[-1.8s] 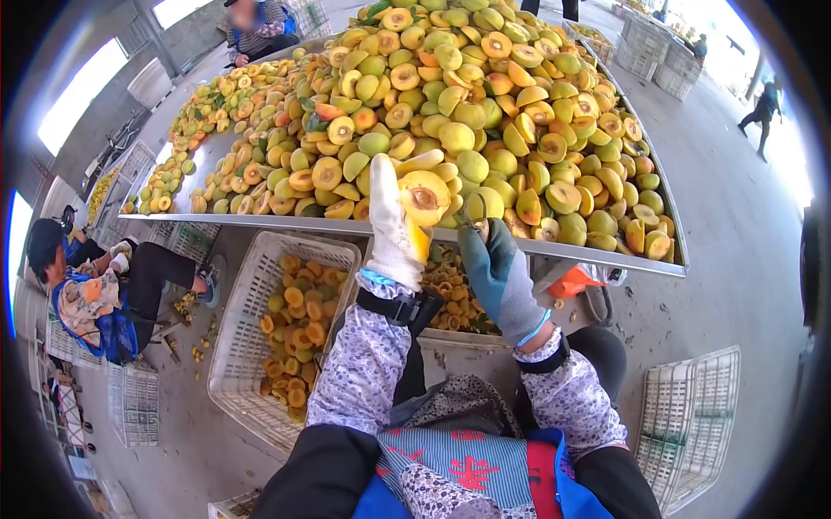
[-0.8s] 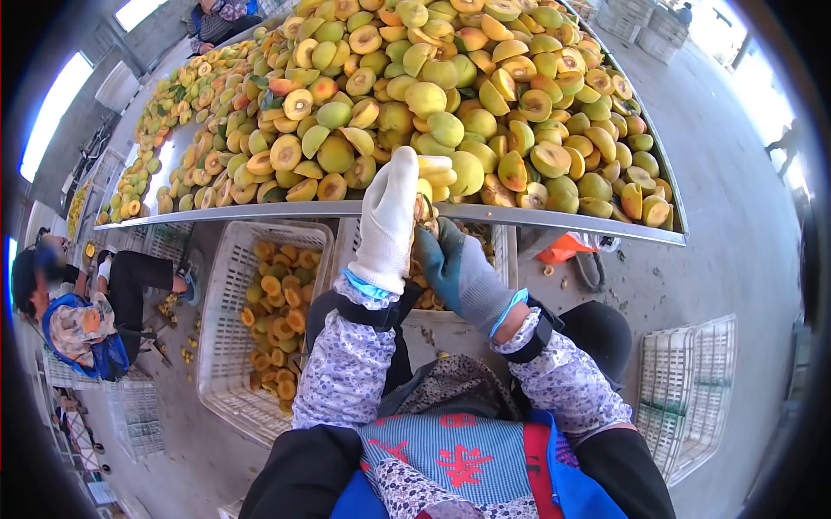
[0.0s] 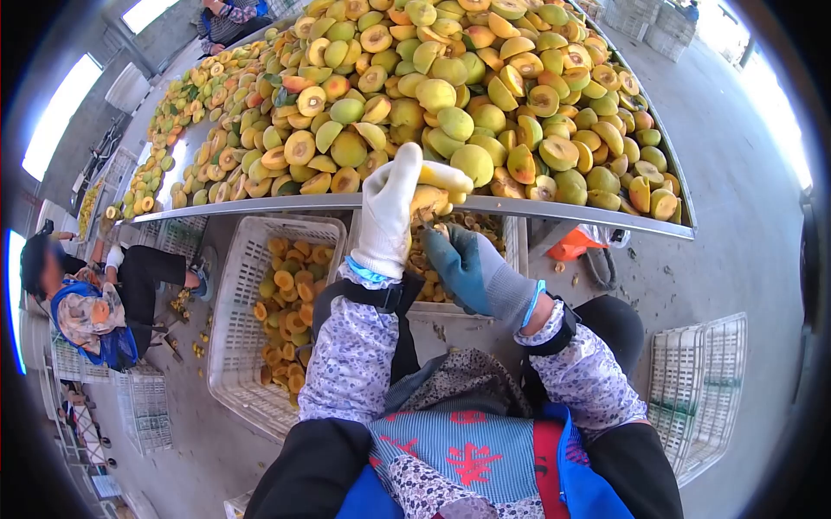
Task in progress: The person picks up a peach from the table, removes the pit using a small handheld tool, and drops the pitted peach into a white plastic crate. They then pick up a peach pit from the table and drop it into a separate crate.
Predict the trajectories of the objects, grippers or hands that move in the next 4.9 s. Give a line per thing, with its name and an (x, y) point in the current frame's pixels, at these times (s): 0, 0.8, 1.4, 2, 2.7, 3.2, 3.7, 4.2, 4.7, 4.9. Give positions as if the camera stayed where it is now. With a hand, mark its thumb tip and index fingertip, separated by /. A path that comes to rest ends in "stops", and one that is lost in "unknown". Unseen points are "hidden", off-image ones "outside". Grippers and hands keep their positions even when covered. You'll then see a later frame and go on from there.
metal loop pitting tool: (430, 224) (466, 246) (448, 212) (453, 152) (425, 189) (428, 201) (426, 213) (433, 224) (441, 222) (456, 247)
yellow peach half: (427, 204) (267, 217) hidden hidden hidden hidden hidden hidden hidden hidden
yellow peach half: (370, 135) (370, 135) (364, 104) (438, 151) (419, 177) (423, 186) (432, 202) (438, 204) (443, 210) (365, 187)
left hand: (407, 142)/(457, 178) (235, 170)/(259, 166) (376, 131)/(373, 107) (410, 127)/(447, 117) (378, 143)/(426, 139) (389, 150)/(431, 148) (402, 143)/(442, 178) (403, 138)/(449, 190) (394, 144)/(446, 178) (312, 147)/(354, 150)
right hand: (426, 228)/(426, 256) (459, 257)/(472, 258) (443, 231)/(453, 230) (441, 175)/(436, 177) (421, 212)/(427, 211) (424, 220)/(426, 219) (431, 224)/(434, 269) (438, 222)/(443, 279) (447, 234)/(448, 286) (447, 259)/(460, 265)

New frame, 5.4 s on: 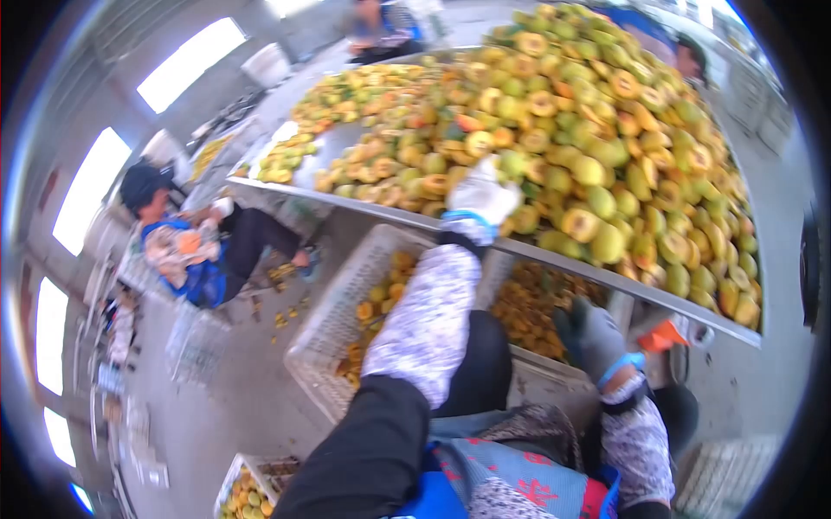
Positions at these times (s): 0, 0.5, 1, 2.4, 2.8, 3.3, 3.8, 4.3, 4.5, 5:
metal loop pitting tool: (573, 295) (568, 279) (586, 247) (558, 275) (565, 272) (573, 270) (581, 267) (582, 243) (571, 246) (556, 269)
green-yellow peach half: (497, 174) (489, 167) (567, 231) (565, 265) (408, 238) hidden hidden hidden hidden hidden
yellow peach half: (497, 188) (497, 188) (497, 188) (497, 188) (497, 188) (514, 185) (530, 182) (588, 231) (598, 237) (596, 256)
left hand: (512, 181)/(487, 160) (506, 163)/(499, 166) (545, 195)/(581, 193) (568, 216)/(582, 246) (401, 206)/(411, 208) (484, 189)/(474, 178) (513, 182)/(508, 171) (541, 200)/(572, 199) (547, 208)/(573, 207) (555, 210)/(583, 237)
right hand: (558, 314)/(570, 318) (561, 294)/(566, 287) (578, 269)/(585, 272) (561, 289)/(550, 329) (574, 315)/(584, 319) (552, 317)/(565, 314) (574, 273)/(571, 277) (574, 260)/(570, 265) (563, 264)/(564, 269) (547, 286)/(543, 278)

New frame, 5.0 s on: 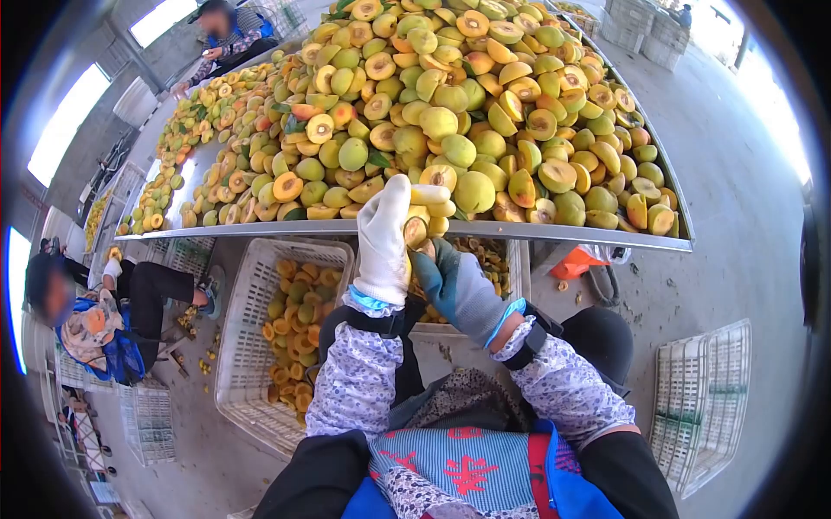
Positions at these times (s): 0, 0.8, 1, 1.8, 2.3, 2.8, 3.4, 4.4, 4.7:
metal loop pitting tool: (419, 237) (448, 214) (442, 205) (412, 247) (416, 250) (429, 257) (446, 253) (438, 264) (442, 261)
yellow peach half: (415, 227) (439, 217) (410, 225) (411, 237) (419, 243) (437, 248) (284, 245) hidden hidden
left hand: (391, 177)/(436, 195) (429, 206)/(436, 175) (405, 204)/(406, 183) (393, 186)/(412, 176) (398, 186)/(428, 176) (429, 192)/(464, 197) (252, 210)/(273, 190) (354, 192)/(337, 176) (379, 177)/(360, 171)
right hand: (413, 259)/(410, 250) (443, 232)/(443, 238) (435, 230)/(438, 231) (408, 266)/(406, 271) (414, 265)/(415, 287) (430, 262)/(438, 315) (443, 271)/(451, 275) (438, 284)/(450, 283) (440, 279)/(453, 274)

